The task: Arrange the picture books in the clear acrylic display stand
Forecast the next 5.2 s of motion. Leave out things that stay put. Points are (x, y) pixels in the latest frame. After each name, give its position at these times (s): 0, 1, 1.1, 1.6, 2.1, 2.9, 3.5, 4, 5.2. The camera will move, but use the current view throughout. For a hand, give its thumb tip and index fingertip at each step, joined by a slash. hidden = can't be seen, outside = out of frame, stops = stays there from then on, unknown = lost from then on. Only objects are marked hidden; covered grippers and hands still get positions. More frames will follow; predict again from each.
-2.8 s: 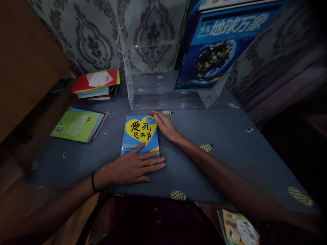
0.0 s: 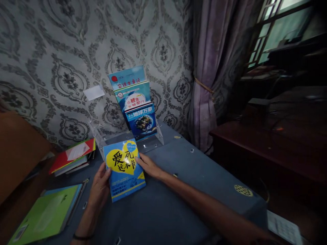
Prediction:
blue book with yellow heart: (124, 170) (140, 111) (142, 113) (146, 116) (147, 114) (145, 117) (143, 121) stops
left hand: (113, 166)/(112, 158) (127, 115)/(127, 119) (129, 117)/(130, 121) (134, 119)/(135, 121) (135, 128)/(133, 126) (134, 130)/(132, 129) (134, 129)/(130, 128) (135, 128)/(131, 128) (131, 127)/(129, 120)
right hand: (132, 157)/(131, 160) (151, 106)/(146, 104) (153, 108)/(147, 105) (155, 112)/(149, 109) (154, 111)/(149, 109) (154, 115)/(157, 119) (154, 118)/(153, 119) (154, 119)/(151, 115) (154, 119)/(151, 116)

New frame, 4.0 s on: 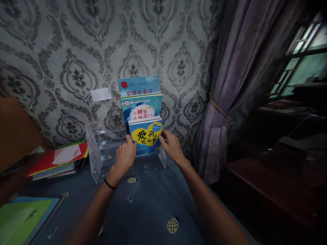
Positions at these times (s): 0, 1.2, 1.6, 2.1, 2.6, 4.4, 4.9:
left hand: (135, 143)/(131, 141) (130, 140)/(130, 132) (132, 142)/(129, 132) (134, 142)/(131, 134) (130, 145)/(131, 133) (130, 142)/(130, 127) (127, 142)/(129, 132)
right hand: (160, 136)/(157, 131) (160, 137)/(157, 132) (160, 137)/(157, 132) (158, 132)/(157, 125) (157, 134)/(157, 125) (156, 136)/(157, 125) (157, 136)/(156, 129)

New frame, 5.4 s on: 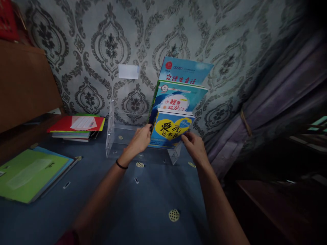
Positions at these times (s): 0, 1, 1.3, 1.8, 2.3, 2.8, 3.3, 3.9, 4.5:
left hand: (149, 131)/(154, 126) (152, 134)/(155, 125) (154, 134)/(155, 123) (153, 134)/(154, 122) (153, 134)/(153, 122) (153, 134)/(154, 120) (148, 129)/(154, 116) (151, 131)/(157, 116) (149, 131)/(154, 120)
right hand: (181, 136)/(179, 136) (185, 131)/(183, 127) (185, 128)/(186, 119) (181, 131)/(185, 121) (178, 131)/(181, 124) stops

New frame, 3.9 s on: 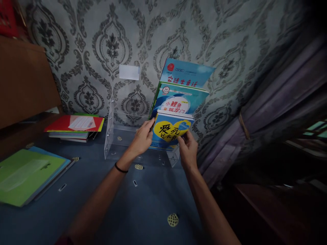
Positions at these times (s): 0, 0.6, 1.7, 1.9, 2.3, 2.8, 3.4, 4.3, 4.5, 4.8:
green book with girl on cover: (24, 175) (24, 175) (24, 175) (24, 175) (24, 175) (24, 175) (5, 175) (7, 192) (2, 200) outside
left hand: (151, 133)/(157, 117) (149, 132)/(154, 121) (148, 140)/(153, 134) (148, 141)/(152, 133) (147, 138)/(150, 132) (84, 148)/(88, 139) (59, 165)/(56, 157) (46, 191)/(60, 174) (52, 196)/(69, 178) (46, 173)/(54, 166)
right hand: (177, 135)/(178, 126) (178, 135)/(179, 126) (178, 136)/(178, 128) (178, 137)/(178, 128) (182, 136)/(183, 126) (169, 156)/(164, 161) (132, 182)/(127, 190) (130, 185)/(124, 191) stops

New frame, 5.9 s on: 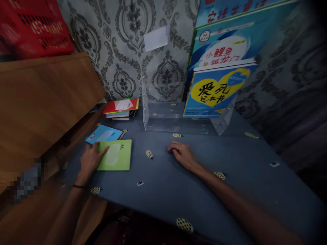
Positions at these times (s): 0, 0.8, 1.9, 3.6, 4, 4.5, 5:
green book with girl on cover: (111, 155) (157, 169) (158, 169) (159, 158) (162, 164) (164, 167) (164, 166)
left hand: (107, 147)/(99, 143) (160, 169)/(161, 153) (161, 170)/(160, 153) (148, 152)/(141, 164) (149, 149)/(148, 157) (149, 154)/(153, 152) (148, 143)/(155, 142)
right hand: (173, 150)/(167, 153) (162, 163)/(155, 162) (176, 162)/(168, 151) (197, 147)/(174, 154) (185, 156)/(174, 157) (184, 155)/(178, 154) (150, 193)/(141, 183)

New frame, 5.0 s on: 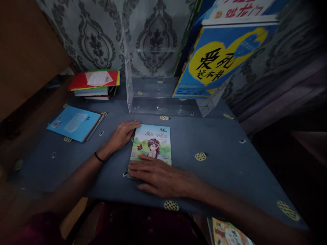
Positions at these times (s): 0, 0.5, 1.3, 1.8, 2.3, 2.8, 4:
green book with girl on cover: (151, 150) (151, 150) (151, 150) (151, 150) (151, 150) (151, 150) (145, 146)
left hand: (134, 128)/(142, 126) (132, 127)/(138, 119) (135, 128)/(139, 121) (148, 139)/(152, 128) (162, 167)/(175, 159) (161, 188)/(177, 189) (144, 128)/(147, 121)
right hand: (138, 185)/(128, 175) (135, 152)/(130, 140) (153, 144)/(152, 130) (170, 132)/(162, 123) (171, 132)/(162, 124) (169, 134)/(161, 125) (162, 161)/(157, 130)

